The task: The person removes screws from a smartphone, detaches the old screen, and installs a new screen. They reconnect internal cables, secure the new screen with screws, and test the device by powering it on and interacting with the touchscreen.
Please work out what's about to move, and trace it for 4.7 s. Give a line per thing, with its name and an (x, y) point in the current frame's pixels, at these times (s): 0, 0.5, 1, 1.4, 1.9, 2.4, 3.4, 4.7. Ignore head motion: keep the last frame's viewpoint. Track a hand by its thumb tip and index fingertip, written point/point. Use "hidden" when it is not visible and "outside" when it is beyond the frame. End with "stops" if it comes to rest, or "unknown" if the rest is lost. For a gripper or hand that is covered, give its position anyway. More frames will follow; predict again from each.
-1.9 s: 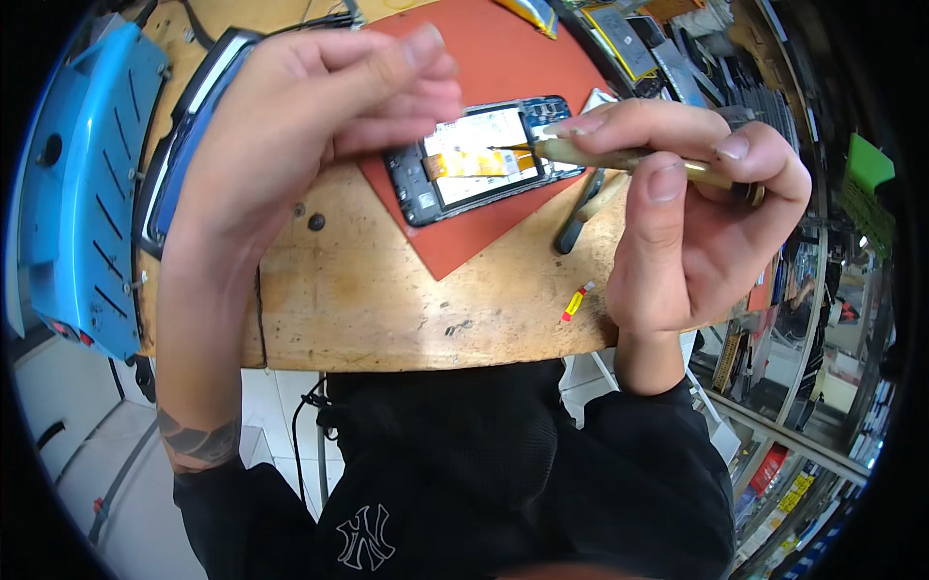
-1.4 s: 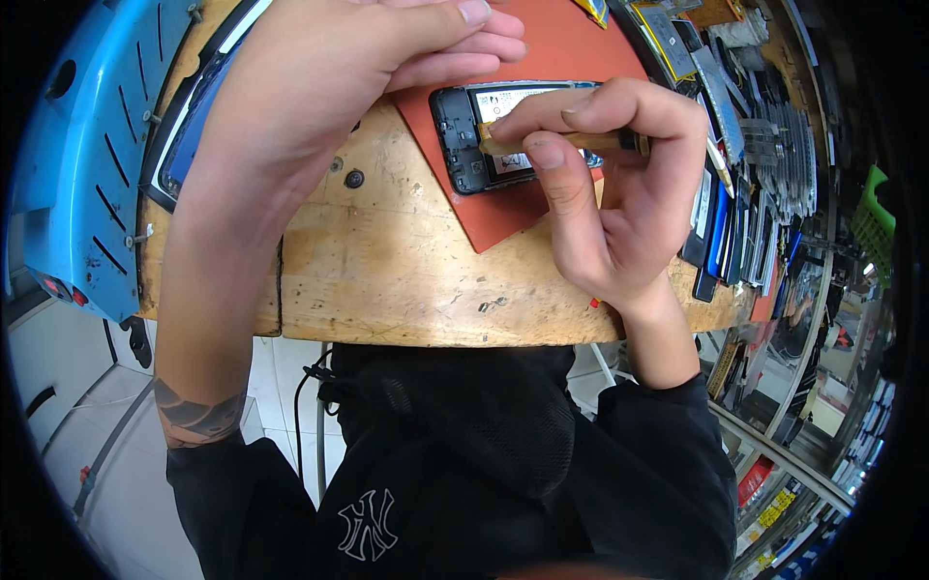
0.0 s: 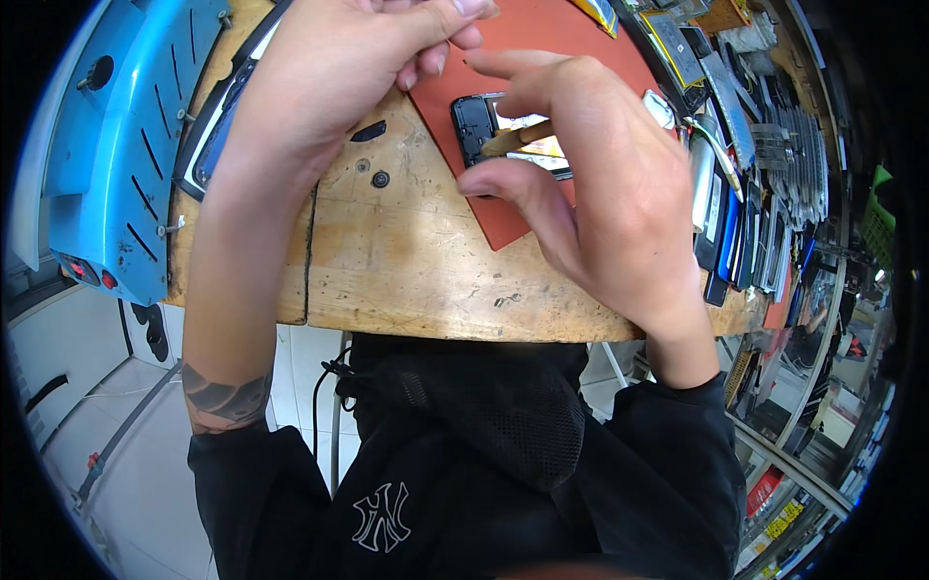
brass precision screwdriver: (528, 135) (688, 89) (689, 104) (690, 109) (612, 108) (551, 103) (540, 106) (675, 64)
left hand: outside/(475, 24) (513, 31)/(520, 56) (513, 32)/(525, 76) (526, 50)/(524, 82) outside outside outside outside/(517, 32)
right hand: (528, 127)/(526, 105) (678, 85)/(724, 95) (675, 101)/(737, 111) (670, 107)/(740, 116) (618, 97)/(650, 66) (520, 97)/(537, 60) (505, 110)/(523, 80) (660, 54)/(731, 70)

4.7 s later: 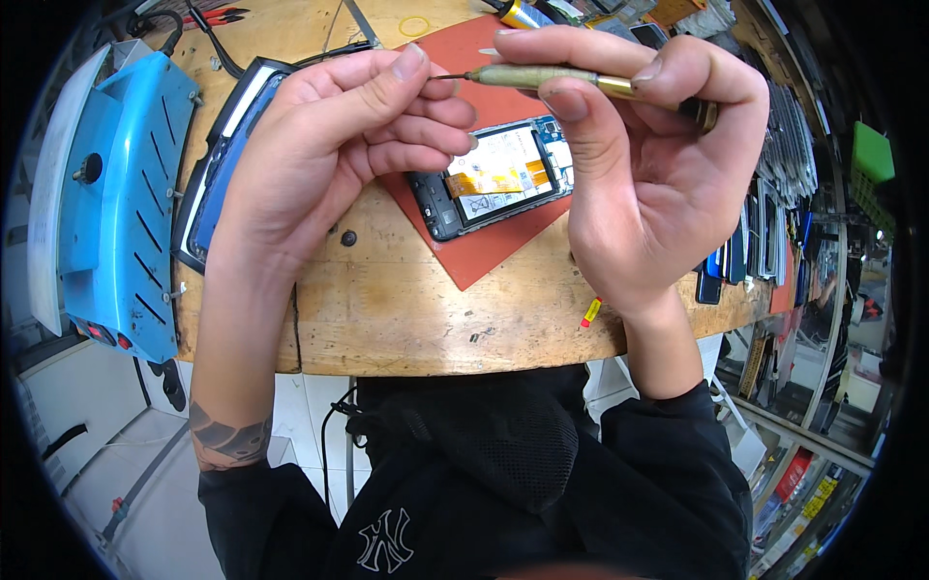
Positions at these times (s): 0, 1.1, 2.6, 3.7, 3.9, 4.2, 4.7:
brass precision screwdriver: (584, 83) (519, 159) (497, 158) (601, 102) (611, 95) (619, 91) (702, 92)
left hand: (405, 55)/(445, 80) (396, 57)/(408, 73) (395, 55)/(396, 63) (431, 66)/(444, 112) (427, 59)/(443, 115) (416, 55)/(438, 115) (405, 65)/(414, 112)
right hand: (567, 77)/(646, 71) (494, 152)/(511, 123) (460, 172)/(477, 145) (580, 109)/(653, 96) (603, 85)/(671, 71) (613, 86)/(668, 68) (698, 86)/(737, 91)

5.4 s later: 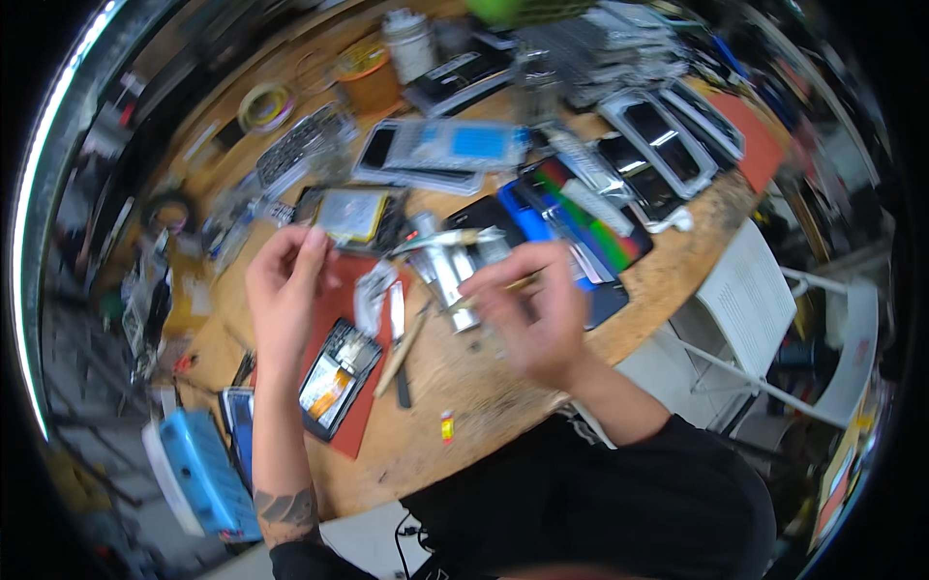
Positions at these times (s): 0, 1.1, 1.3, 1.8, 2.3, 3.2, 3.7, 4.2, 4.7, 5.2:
brass precision screwdriver: (520, 283) (767, 370) (792, 379) hidden hidden (281, 380) (243, 429) (259, 441) (330, 426) (329, 416)
left hand: (317, 230)/(329, 243) (747, 299)/(729, 315) (780, 342)/(770, 353) (779, 386)/(764, 389) (753, 374)/(738, 383) (272, 468)/(260, 464) (273, 482)/(257, 480) (286, 469)/(264, 458) (329, 453)/(329, 434) (333, 443)/(330, 424)
right hand: (480, 288)/(504, 266) (759, 345)/(765, 338) (783, 385)/(792, 379) unknown

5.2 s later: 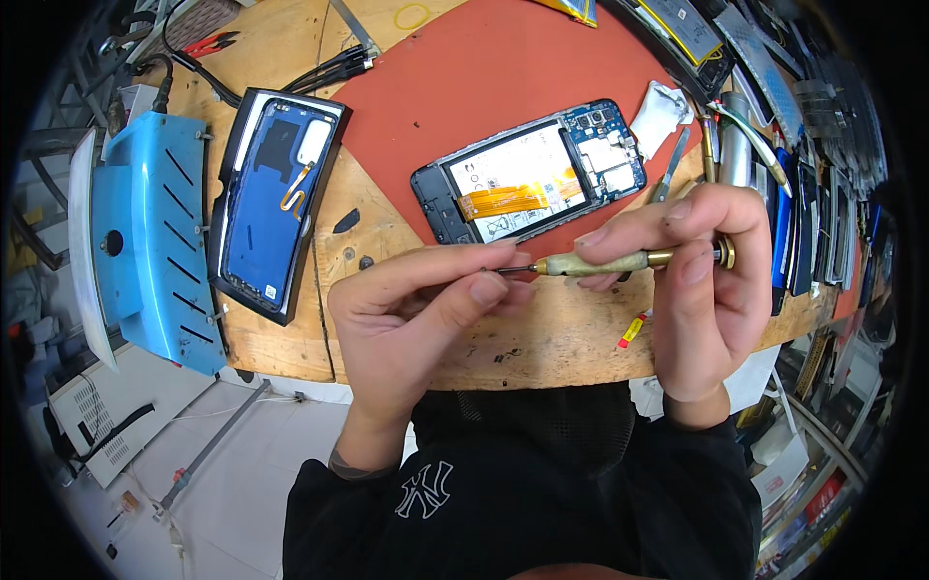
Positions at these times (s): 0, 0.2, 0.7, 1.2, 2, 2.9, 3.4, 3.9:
brass precision screwdriver: (621, 262) (619, 266) (602, 276) (585, 273) (485, 175) (473, 174) (481, 181) (492, 158)
left hand: (487, 283)/(497, 244) (484, 282)/(497, 248) (459, 282)/(493, 266) (438, 268)/(463, 240) (431, 251)/(440, 234) (430, 251)/(438, 235) (432, 251)/(440, 235) (406, 262)/(397, 237)
right hand: (710, 251)/(679, 209) (704, 264)/(679, 226) (686, 280)/(678, 241) (686, 295)/(690, 238) (468, 179)/(480, 108) (458, 169)/(467, 103) (464, 192)/(435, 143) (478, 203)/(467, 141)

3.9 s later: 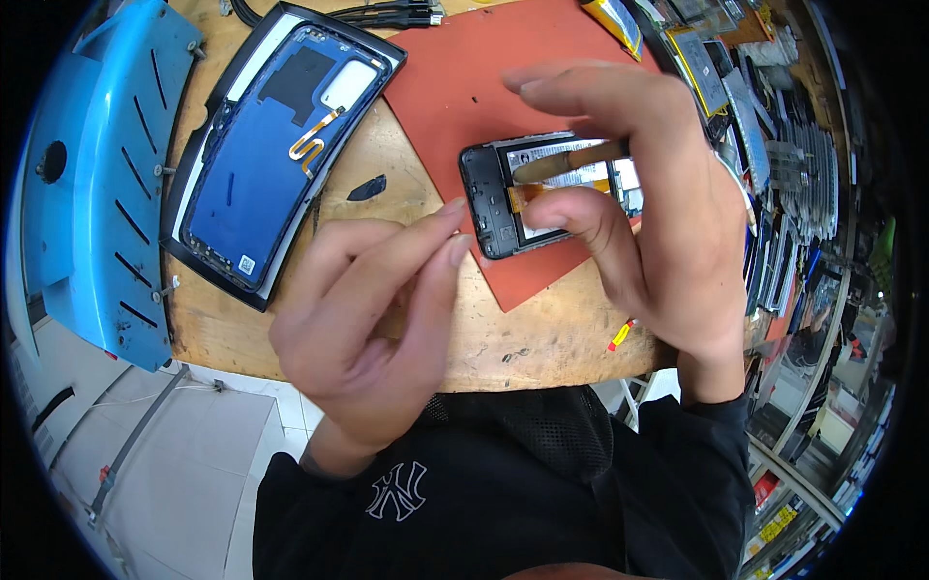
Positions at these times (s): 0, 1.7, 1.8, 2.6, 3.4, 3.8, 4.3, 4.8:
brass precision screwdriver: (581, 157) (603, 115) (602, 116) (597, 110) (548, 69) (247, 155) (231, 194) (236, 235)
left hand: (439, 247)/(443, 216) (456, 255)/(421, 190) (453, 254)/(421, 192) (450, 249)/(433, 211) (210, 264)/(205, 246) (203, 262)/(194, 249) (229, 250)/(198, 235) (235, 265)/(209, 267)
right hand: (543, 196)/(568, 134) (597, 109)/(625, 73) (591, 112)/(618, 75) (521, 111)/(576, 58) (552, 63)/(597, 13) (251, 145)/(258, 122) (231, 192)/(253, 145) (231, 234)/(257, 171)

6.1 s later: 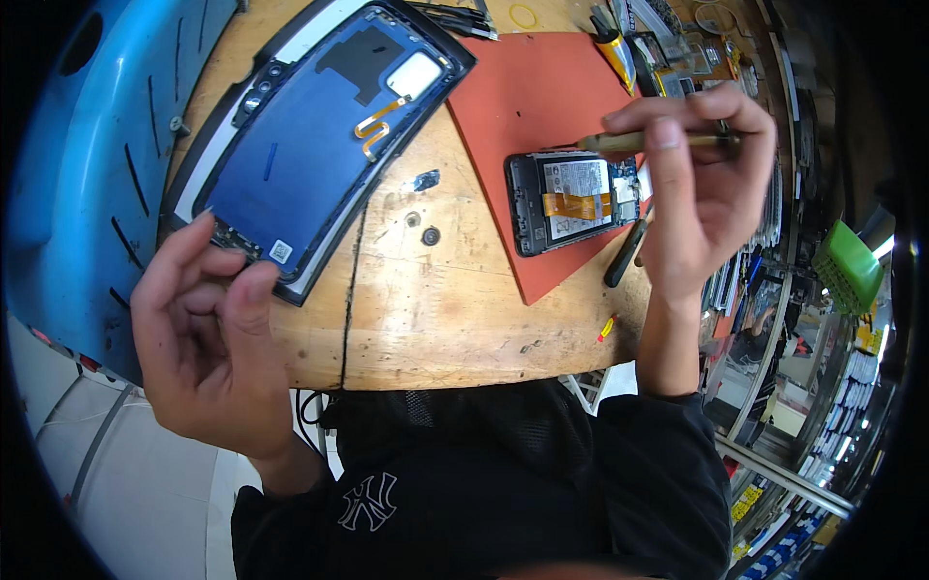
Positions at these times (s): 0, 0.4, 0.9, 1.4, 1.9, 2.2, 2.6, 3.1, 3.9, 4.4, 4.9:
brass precision screwdriver: (650, 141) (620, 150) (612, 135) (604, 127) (707, 153) hidden hidden hidden hidden hidden hidden
opened smartphone with exposed battery: (576, 197) (576, 197) (576, 197) (576, 197) (576, 197) (576, 195) (553, 201) (543, 221) stops
blue phone back cover: (312, 138) (312, 138) (312, 138) (312, 138) (319, 124) (309, 120) (304, 39) (540, 90) (539, 125) (549, 131) (554, 118)
left hand: (257, 252)/(188, 215) (230, 251)/(196, 216) (218, 247)/(193, 217) (231, 243)/(208, 213) (265, 219)/(218, 123) (237, 198)/(206, 146) (206, 143)/(189, 112) (478, 89)/(487, 55) (499, 107)/(509, 80) (485, 112)/(523, 75) (484, 135)/(574, 111)
right hand: (665, 121)/(693, 90) (621, 136)/(646, 108) (596, 127)/(616, 101) (579, 142)/(605, 88) (709, 149)/(692, 135) (639, 195)/(640, 177) (623, 198)/(624, 190) (632, 174)/(648, 153) (576, 172)/(594, 161) (576, 172)/(589, 160) (570, 178)/(577, 162)

